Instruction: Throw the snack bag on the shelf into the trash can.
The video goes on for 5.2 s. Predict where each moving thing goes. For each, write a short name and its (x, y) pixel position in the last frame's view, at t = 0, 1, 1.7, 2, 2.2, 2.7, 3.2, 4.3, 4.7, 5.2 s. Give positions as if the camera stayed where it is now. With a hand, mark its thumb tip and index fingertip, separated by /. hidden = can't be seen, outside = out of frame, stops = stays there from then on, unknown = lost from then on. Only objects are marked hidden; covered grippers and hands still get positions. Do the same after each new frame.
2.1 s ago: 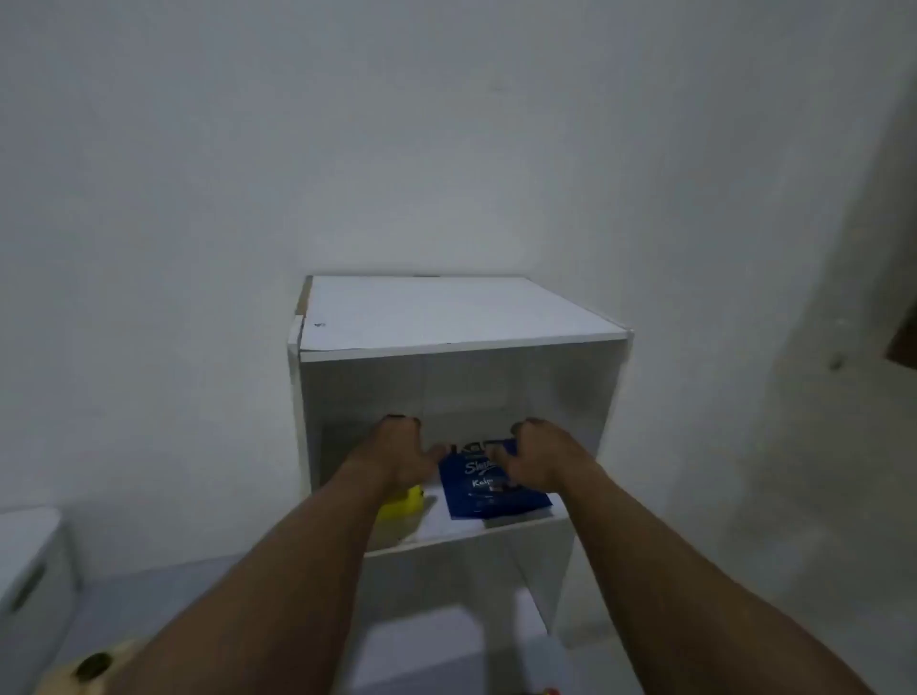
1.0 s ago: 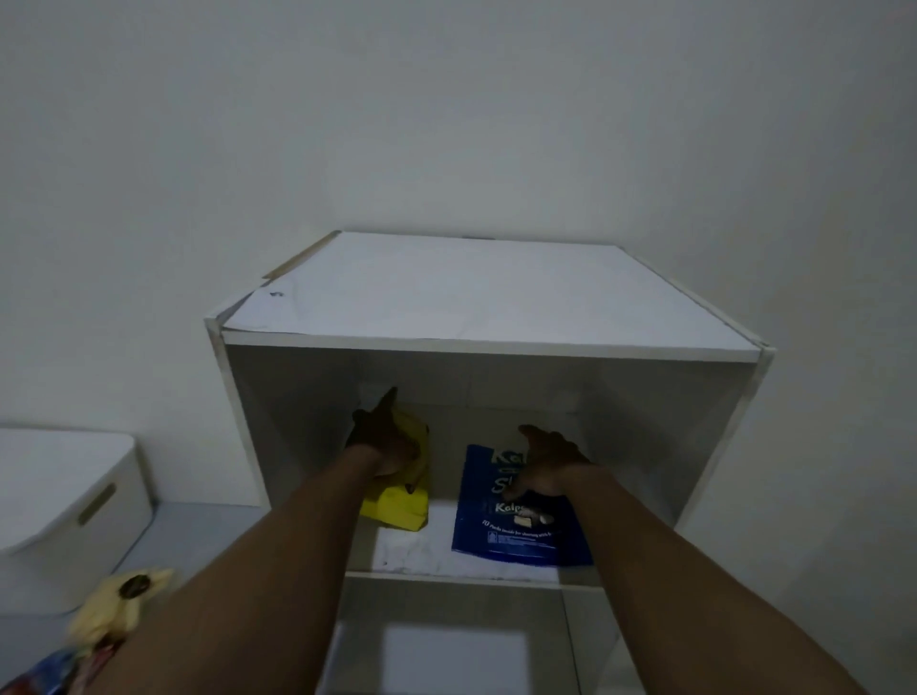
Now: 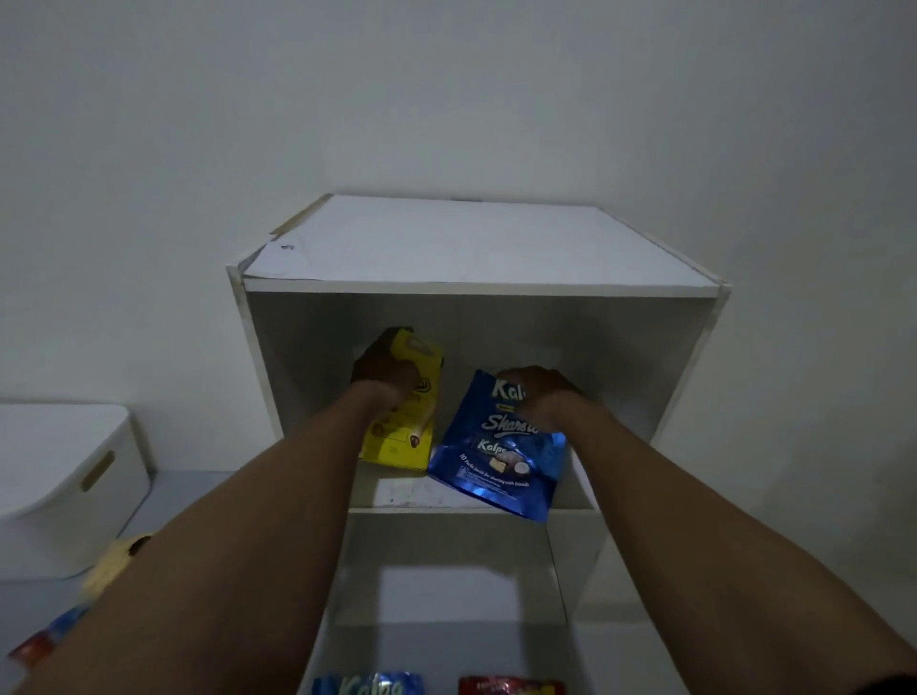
yellow snack bag: (404, 404) (622, 617) outside outside outside outside stops
blue Kalpa snack bag: (502, 444) outside outside outside outside hidden hidden hidden hidden hidden
blue Kalpa snack bag: (368, 685) (368, 685) (368, 685) (368, 685) (368, 685) (368, 685) (368, 685) (368, 685) (368, 685) outside
red Beng-Beng snack bag: (512, 686) (512, 686) (512, 686) (512, 686) (512, 686) (512, 686) (512, 686) (512, 686) (512, 686) outside
left hand: (409, 372)/(413, 333) (678, 672)/(705, 626) outside outside outside outside outside outside outside/(345, 686) outside
right hand: (518, 410)/(500, 373) outside outside outside outside outside outside outside/(513, 685) outside/(506, 663) outside/(507, 678)

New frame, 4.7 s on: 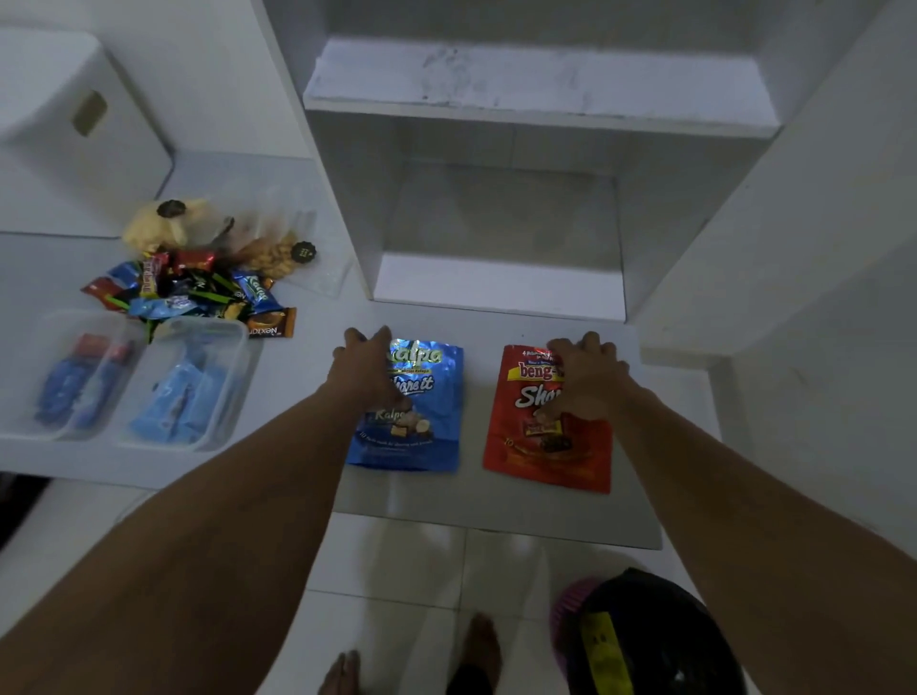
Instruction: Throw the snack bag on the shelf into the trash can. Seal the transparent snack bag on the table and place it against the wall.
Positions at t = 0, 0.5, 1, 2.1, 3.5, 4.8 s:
blue Kalpa snack bag: (408, 406) (413, 426) (434, 387) outside outside hidden
red Beng-Beng snack bag: (547, 418) (540, 408) (548, 412) outside outside hidden
left hand: (412, 412)/(388, 344) (408, 390)/(397, 359) (410, 344)/(432, 312) outside outside/(817, 593) outside
right hand: (534, 419)/(553, 344) (541, 406)/(553, 354) (580, 364)/(561, 329) outside outside outside/(113, 50)

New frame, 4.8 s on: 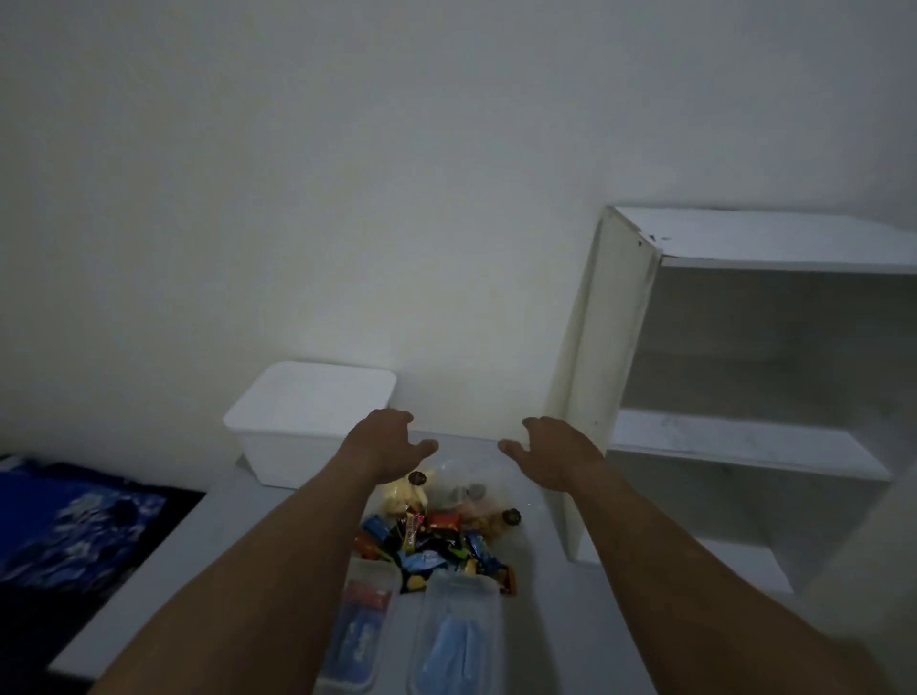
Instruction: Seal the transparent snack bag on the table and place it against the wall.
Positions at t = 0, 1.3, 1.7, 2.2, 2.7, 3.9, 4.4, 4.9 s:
clear bag of yellow sticks: (411, 486) (419, 496) (421, 457) (435, 371) (434, 316) (429, 288) (439, 281) (430, 272)
left hand: (439, 441)/(408, 412) (440, 465)/(445, 457) (431, 427)/(432, 431) (436, 336)/(431, 343) (438, 258)/(437, 262) (436, 229)/(436, 233) (443, 226)/(445, 231) (430, 215)/(433, 220)
right hand: (502, 440)/(528, 424) (453, 486)/(465, 488) (456, 452)/(458, 454) (471, 335)/(470, 341) (466, 267)/(467, 271) (473, 238)/(473, 246) (490, 231)/(487, 237) (490, 232)/(487, 237)

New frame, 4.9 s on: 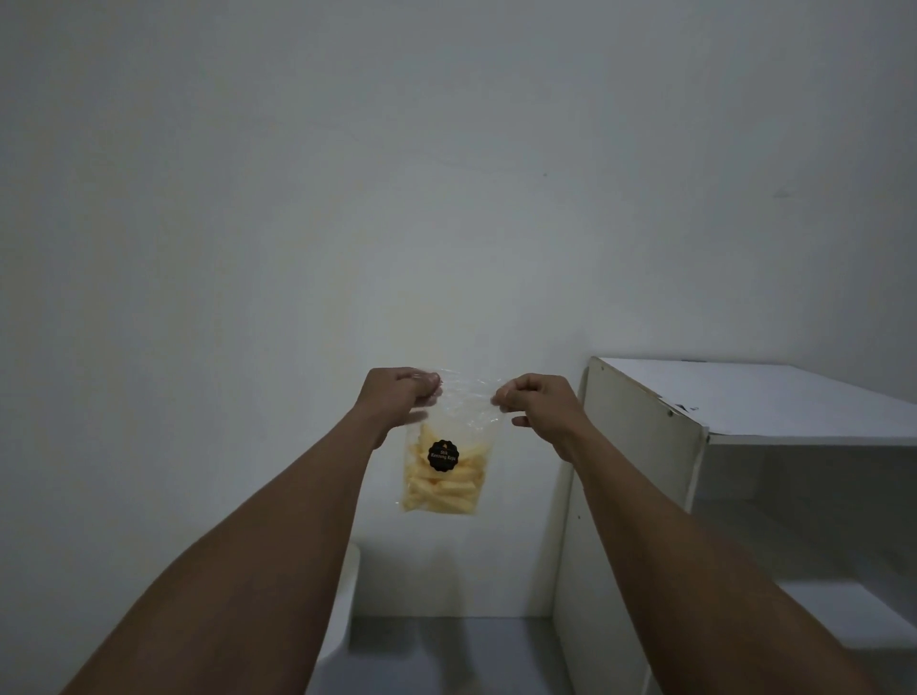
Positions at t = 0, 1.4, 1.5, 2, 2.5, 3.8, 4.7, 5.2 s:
clear bag of yellow sticks: (447, 449) (445, 448) (444, 449) (440, 454) (436, 458) (430, 469) (448, 489) (446, 558)
left hand: (438, 378)/(439, 382) (430, 379)/(428, 387) (425, 378)/(423, 384) (433, 383)/(433, 390) (435, 389)/(433, 397) (447, 412)/(451, 414) (415, 449)/(418, 431) (425, 544)/(424, 543)
right hand: (506, 396)/(501, 401) (468, 389)/(469, 396) (469, 391)/(470, 398) (454, 389)/(459, 397) (450, 395)/(454, 405) (461, 408)/(462, 428) (480, 464)/(469, 468) (470, 540)/(472, 539)

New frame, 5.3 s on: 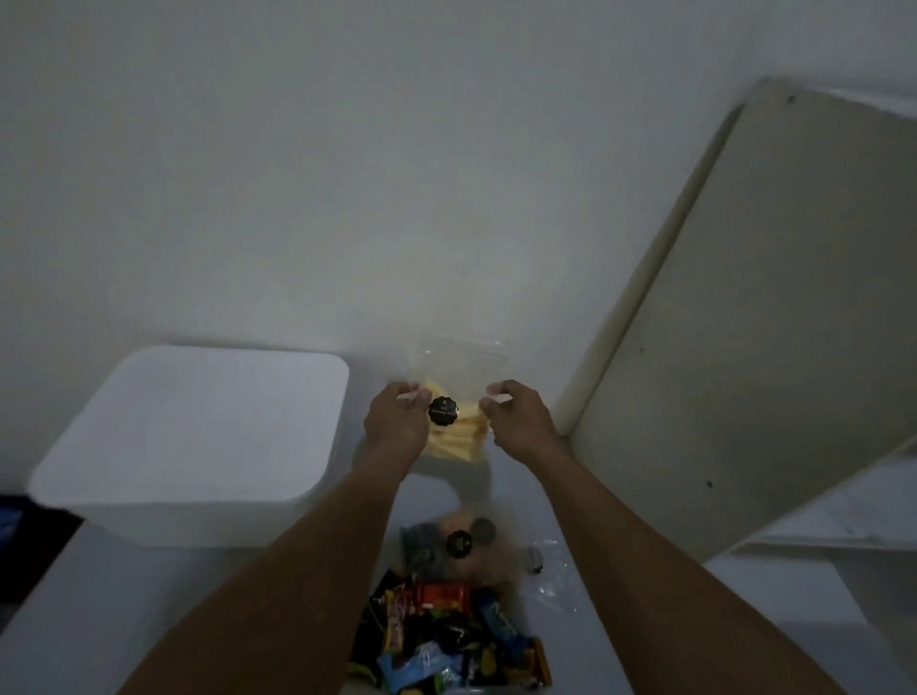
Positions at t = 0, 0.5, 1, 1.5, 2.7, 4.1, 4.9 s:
clear bag of yellow sticks: (454, 404) (429, 425) (429, 418) (425, 424) stops
clear bag of dark snacks: (427, 546) (427, 546) (427, 546) (443, 555) (433, 453) (445, 435) (389, 427)
left hand: (424, 389)/(419, 386) (403, 423)/(400, 416) (433, 457)/(419, 441) (434, 522)/(451, 531) (420, 322)/(419, 324) (427, 192)/(427, 209) (397, 172)/(409, 206)
right hand: (483, 398)/(486, 392) (462, 423)/(463, 415) (467, 442)/(478, 429) (484, 534)/(516, 496) (494, 341)/(492, 347) (534, 233)/(527, 242) (533, 256)/(530, 279)

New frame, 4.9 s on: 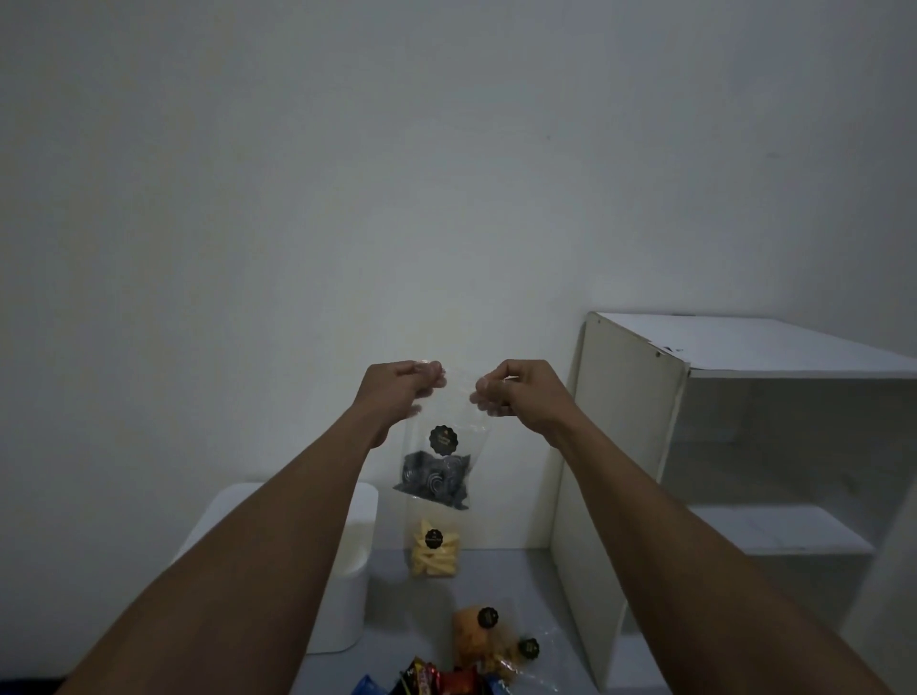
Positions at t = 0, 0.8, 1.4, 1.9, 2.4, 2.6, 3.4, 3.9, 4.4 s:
clear bag of dark snacks: (440, 447) (463, 442) (459, 439) (450, 462) (444, 486) (455, 504) (447, 523) (441, 530) (439, 524)
left hand: (439, 363)/(441, 373) (451, 378)/(445, 391) (448, 390)/(455, 390) (446, 401)/(450, 404) (449, 433)/(453, 441) (434, 476)/(436, 469) (420, 547)/(424, 549) (412, 551)/(410, 559) (469, 596)/(469, 585)
right hand: (485, 386)/(485, 393) (478, 392)/(472, 392) (460, 384)/(466, 401) (467, 411)/(459, 415) (465, 476)/(466, 470) (483, 496)/(467, 497) (468, 551)/(462, 542) (457, 558)/(459, 544) (501, 583)/(495, 558)

